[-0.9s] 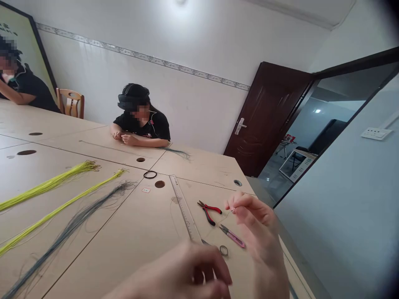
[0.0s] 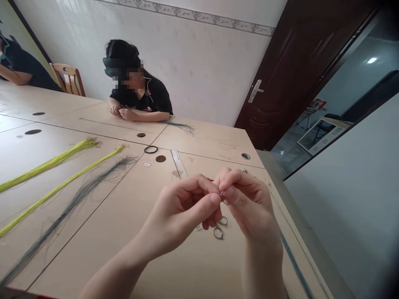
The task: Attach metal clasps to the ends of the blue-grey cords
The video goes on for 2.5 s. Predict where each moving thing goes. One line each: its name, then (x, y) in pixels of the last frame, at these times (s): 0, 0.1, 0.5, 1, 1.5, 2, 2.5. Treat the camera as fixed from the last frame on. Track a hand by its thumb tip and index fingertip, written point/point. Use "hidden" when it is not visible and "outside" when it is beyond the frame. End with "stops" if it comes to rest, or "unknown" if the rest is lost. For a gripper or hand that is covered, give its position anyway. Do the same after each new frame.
thin cord with small metal hook clasp: (221, 195) (218, 194) (213, 185) (213, 184) (210, 188) stops
left hand: (221, 194)/(220, 206) (217, 193)/(216, 204) (204, 189)/(207, 197) (204, 191)/(210, 194) (204, 195)/(208, 197) (199, 192)/(204, 197) (202, 192)/(207, 196)
right hand: (227, 188)/(223, 192) (223, 186)/(218, 189) (219, 186)/(216, 186) (215, 190)/(212, 190) (213, 193)/(209, 193) (214, 191)/(209, 190) (214, 191)/(210, 188)

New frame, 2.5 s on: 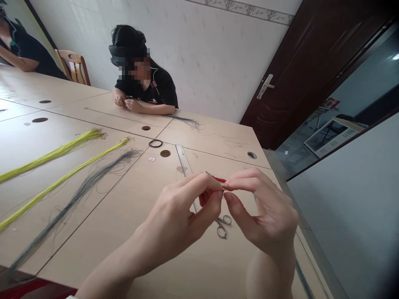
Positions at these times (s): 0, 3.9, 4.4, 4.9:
thin cord with small metal hook clasp: (224, 189) (154, 276) (158, 272) (156, 267)
left hand: (214, 195)/(220, 201) (156, 268)/(154, 276) (159, 264)/(158, 269) (157, 261)/(157, 264)

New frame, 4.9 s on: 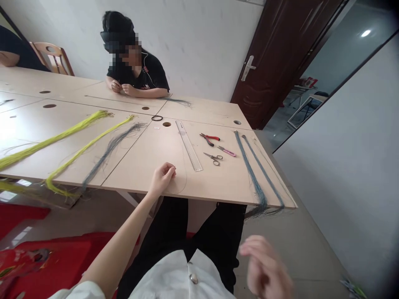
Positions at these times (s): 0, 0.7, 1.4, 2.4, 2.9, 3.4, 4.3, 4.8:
clear plastic ruler: (188, 145) (188, 145) (188, 145) (192, 167) (216, 157) (250, 142) (243, 114) (236, 117)
thin cord with small metal hook clasp: (176, 171) (173, 170) (175, 156) (186, 139) (188, 140) (188, 138) (188, 97) (189, 97)
left hand: (176, 166)/(176, 171) (173, 165)/(174, 169) (176, 151)/(175, 159) (187, 137)/(187, 142) (188, 138)/(188, 144) (187, 137)/(188, 142) (188, 96)/(189, 101) (188, 101)/(192, 101)

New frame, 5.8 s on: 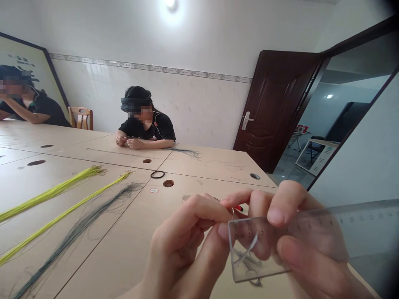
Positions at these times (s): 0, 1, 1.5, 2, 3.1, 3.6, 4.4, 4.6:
clear plastic ruler: hidden hidden (211, 194) (200, 215) (208, 215) stops
thin cord with small metal hook clasp: (232, 214) (233, 214) (167, 171) (159, 172) (232, 210) (237, 218) (242, 224) (242, 224)
left hand: (225, 221)/(244, 244) (227, 218)/(246, 239) (167, 173)/(173, 192) (160, 173)/(168, 188) (223, 218)/(227, 232) (235, 218)/(236, 236) (225, 222)/(237, 236) (225, 223)/(234, 238)
right hand: (283, 239)/(293, 237) (311, 224)/(293, 228) (207, 212)/(218, 227) (193, 215)/(199, 220) (236, 205)/(234, 219) (240, 219)/(242, 227) (252, 221)/(245, 232) (245, 223)/(245, 234)

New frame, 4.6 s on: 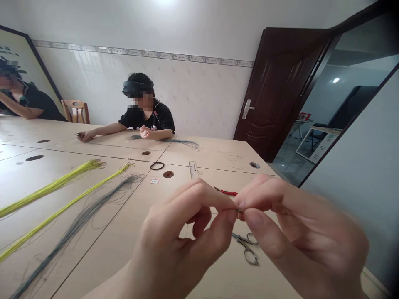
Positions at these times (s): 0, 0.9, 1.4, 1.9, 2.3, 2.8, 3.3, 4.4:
thin cord with small metal hook clasp: (239, 210) (237, 210) (240, 216) (242, 220) (243, 220) (242, 219) (241, 219) (239, 217)
left hand: (222, 209)/(231, 224) (219, 208)/(231, 226) (218, 212)/(233, 228) (220, 216)/(235, 237) (221, 217)/(235, 238) (220, 214)/(234, 235) (245, 209)/(235, 209) (224, 211)/(223, 235)
right hand: (242, 209)/(241, 220) (242, 213)/(239, 217) (248, 220)/(240, 220) (242, 224)/(235, 216) (247, 225)/(241, 219) (248, 230)/(237, 220) (249, 234)/(237, 215) (253, 214)/(238, 206)

